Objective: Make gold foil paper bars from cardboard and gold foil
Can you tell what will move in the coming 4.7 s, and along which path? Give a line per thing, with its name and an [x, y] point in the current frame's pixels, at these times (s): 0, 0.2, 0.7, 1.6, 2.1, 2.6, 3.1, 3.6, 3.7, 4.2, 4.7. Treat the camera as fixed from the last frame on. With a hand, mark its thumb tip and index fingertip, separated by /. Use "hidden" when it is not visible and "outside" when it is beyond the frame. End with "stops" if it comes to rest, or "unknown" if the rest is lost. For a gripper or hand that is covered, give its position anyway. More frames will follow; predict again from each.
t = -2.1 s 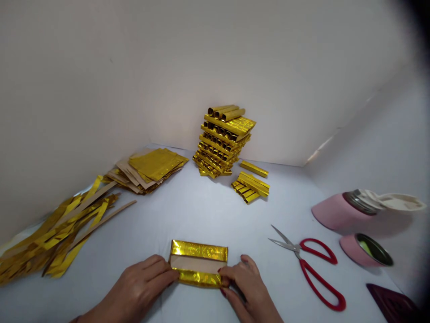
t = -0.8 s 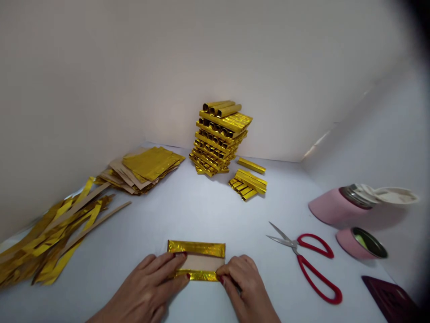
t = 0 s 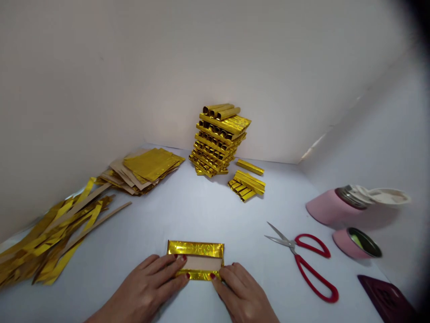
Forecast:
folded gold foil paper: [196, 261] [196, 261] [196, 257] [197, 255] [197, 249] [196, 246] [197, 245] [198, 244] [197, 244] [196, 251] [200, 259]
left hand: [172, 282]/[190, 279] [165, 281]/[190, 276] [162, 273]/[181, 267] [159, 265]/[181, 259] [171, 248]/[181, 249] [174, 239]/[177, 246] [175, 235]/[178, 242] [174, 233]/[177, 241] [174, 233]/[178, 241] [173, 244]/[177, 251] [171, 252]/[179, 261]
right hand: [223, 286]/[212, 282] [223, 283]/[213, 283] [227, 280]/[213, 277] [230, 272]/[216, 268] [226, 256]/[216, 259] [224, 248]/[215, 251] [225, 244]/[217, 249] [225, 244]/[217, 245] [224, 243]/[217, 243] [222, 245]/[219, 252] [228, 253]/[223, 259]

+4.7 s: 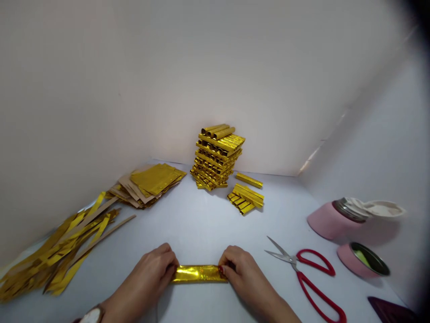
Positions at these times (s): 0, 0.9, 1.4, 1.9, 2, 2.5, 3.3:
folded gold foil paper: [199, 274] [205, 272] [204, 271] [206, 273] [207, 273] [201, 278] [190, 276]
left hand: [171, 265]/[178, 275] [187, 304]/[209, 274] outside/[208, 275] outside/[206, 276] outside/[207, 276] [184, 307]/[207, 278] [175, 302]/[183, 267]
right hand: [227, 268]/[221, 274] [228, 268]/[221, 272] [215, 263]/[207, 242] [225, 266]/[222, 244] [231, 266]/[226, 244] [194, 314]/[196, 260] [203, 302]/[200, 263]

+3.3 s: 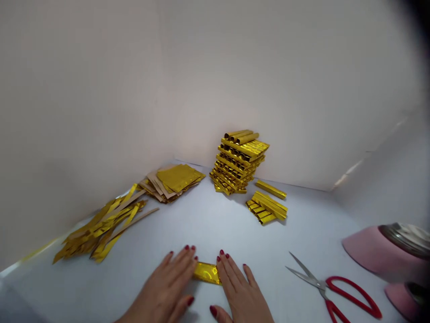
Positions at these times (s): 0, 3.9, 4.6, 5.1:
folded gold foil paper: [205, 273] [219, 283] [223, 277] [217, 285]
left hand: [190, 293]/[200, 261] [208, 262]/[209, 241] [222, 268]/[217, 289] [224, 266]/[218, 280]

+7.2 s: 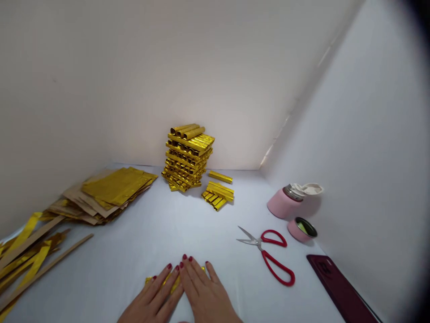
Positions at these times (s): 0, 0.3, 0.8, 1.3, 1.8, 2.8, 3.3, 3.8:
folded gold foil paper: [177, 283] [186, 280] [177, 285] [168, 283] [172, 282] [171, 284] [171, 284] [167, 284]
left hand: [182, 320]/[191, 281] [177, 316]/[187, 283] [174, 317]/[188, 284] outside/[159, 289] [129, 298]/[150, 272] [146, 314]/[158, 280] [142, 291]/[153, 272] [138, 307]/[149, 277]
right hand: [172, 319]/[176, 268] [190, 317]/[192, 266] outside/[179, 270] outside/[173, 274] outside/[170, 278] outside/[173, 273] outside/[173, 275] [176, 309]/[172, 274]

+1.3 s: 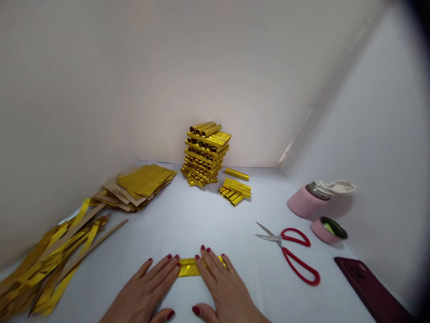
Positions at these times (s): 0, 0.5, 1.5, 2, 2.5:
left hand: [171, 303]/[184, 269] [160, 274]/[175, 254] [174, 290]/[182, 262] [169, 270]/[177, 256] [167, 283]/[175, 259]
right hand: [196, 309]/[195, 259] [197, 308]/[193, 263] [193, 304]/[195, 258] [192, 305]/[195, 260] [198, 290]/[194, 259]

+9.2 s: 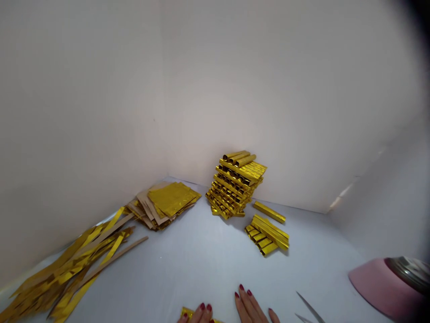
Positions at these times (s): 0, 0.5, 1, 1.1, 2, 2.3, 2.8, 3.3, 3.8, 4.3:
folded gold foil paper: hidden hidden outside outside outside [222, 322] [215, 321] [209, 322] outside outside

